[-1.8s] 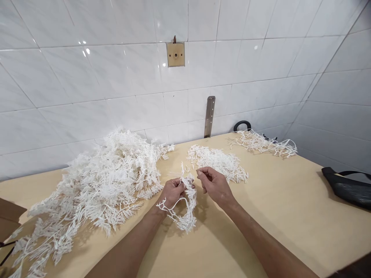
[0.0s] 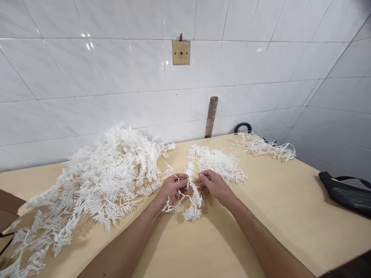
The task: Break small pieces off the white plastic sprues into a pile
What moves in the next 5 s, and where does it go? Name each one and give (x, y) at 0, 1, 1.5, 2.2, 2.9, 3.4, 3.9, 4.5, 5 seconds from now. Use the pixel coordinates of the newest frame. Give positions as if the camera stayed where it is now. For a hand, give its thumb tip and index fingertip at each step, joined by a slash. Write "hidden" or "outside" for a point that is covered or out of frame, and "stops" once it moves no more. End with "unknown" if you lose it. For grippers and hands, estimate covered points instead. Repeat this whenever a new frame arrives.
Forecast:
white plastic sprue with leafy sprigs: (188, 199) (188, 197) (191, 197) (191, 199) (191, 197) (191, 195) (190, 182) (193, 178) (195, 179)
left hand: (190, 180)/(186, 178) (188, 176)/(185, 179) (194, 182)/(192, 186) (195, 185)/(187, 189) (192, 182)/(186, 187) (190, 186)/(185, 188) (191, 179)/(184, 184) (192, 167)/(190, 173) (195, 172)/(189, 178)
right hand: (199, 173)/(199, 179) (195, 177)/(195, 178) (196, 176)/(197, 181) (196, 177)/(196, 182) (196, 179)/(194, 180) (194, 178)/(196, 186) (194, 177)/(195, 183) (200, 167)/(199, 170) (202, 169)/(200, 170)

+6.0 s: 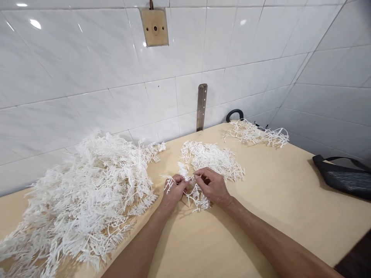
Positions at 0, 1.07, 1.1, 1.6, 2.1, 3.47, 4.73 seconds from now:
right hand: (198, 176)/(195, 176) (201, 171)/(200, 170) (200, 172)/(200, 169) (196, 176)/(193, 175) (195, 177)/(193, 178) (204, 171)/(203, 173) (195, 177)/(192, 180)

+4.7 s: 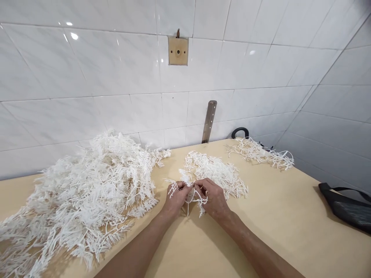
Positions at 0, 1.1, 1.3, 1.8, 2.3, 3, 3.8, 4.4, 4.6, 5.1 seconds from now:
right hand: (198, 187)/(195, 189) (202, 180)/(200, 182) (198, 184)/(196, 185) (196, 186)/(190, 186) (196, 186)/(193, 188) (196, 188)/(194, 191) (196, 191)/(195, 195) (200, 183)/(197, 183) (194, 186)/(193, 187) (194, 187)/(191, 187)

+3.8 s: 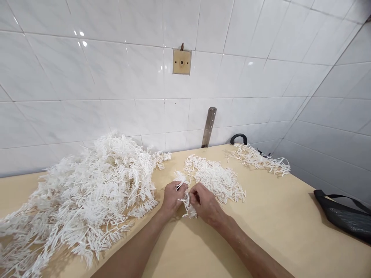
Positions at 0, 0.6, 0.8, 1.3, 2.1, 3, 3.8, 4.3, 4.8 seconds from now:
left hand: (188, 185)/(187, 192) (190, 181)/(187, 189) (190, 181)/(187, 190) (192, 184)/(189, 191) (192, 184)/(190, 191) (192, 185)/(192, 188) (197, 187)/(194, 191) stops
right hand: (195, 194)/(195, 197) (200, 185)/(197, 185) (194, 188)/(193, 189) (194, 189)/(191, 189) (194, 188)/(195, 190) (192, 188)/(191, 191) (192, 191)/(196, 195) stops

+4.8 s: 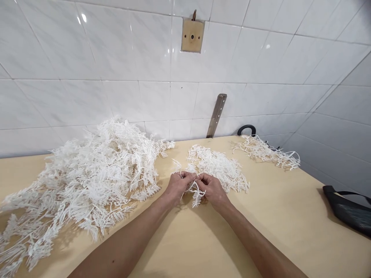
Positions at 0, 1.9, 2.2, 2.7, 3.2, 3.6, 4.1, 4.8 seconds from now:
white plastic sprue with leafy sprigs: (194, 188) (196, 186) (195, 184) (195, 184) (194, 188) (195, 189) (197, 193) (198, 194)
left hand: (199, 175)/(193, 180) (197, 171)/(190, 180) (195, 171)/(190, 179) (197, 172)/(191, 180) (197, 172)/(191, 181) (197, 173)/(191, 182) (202, 177)/(194, 184) (203, 182)/(200, 186)

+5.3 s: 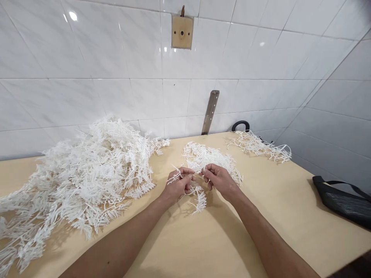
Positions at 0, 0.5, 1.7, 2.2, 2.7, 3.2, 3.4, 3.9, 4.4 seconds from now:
left hand: (195, 175)/(193, 174) (194, 176)/(188, 172) (192, 174)/(187, 177) (193, 173)/(186, 177) (194, 171)/(187, 178) (197, 174)/(188, 180) stops
right hand: (202, 170)/(205, 176) (203, 168)/(204, 174) (196, 181)/(197, 183) (195, 186)/(198, 188) (194, 179)/(197, 183) (201, 171)/(200, 176) (200, 172)/(202, 177) (200, 173)/(201, 179) (201, 175)/(199, 177)

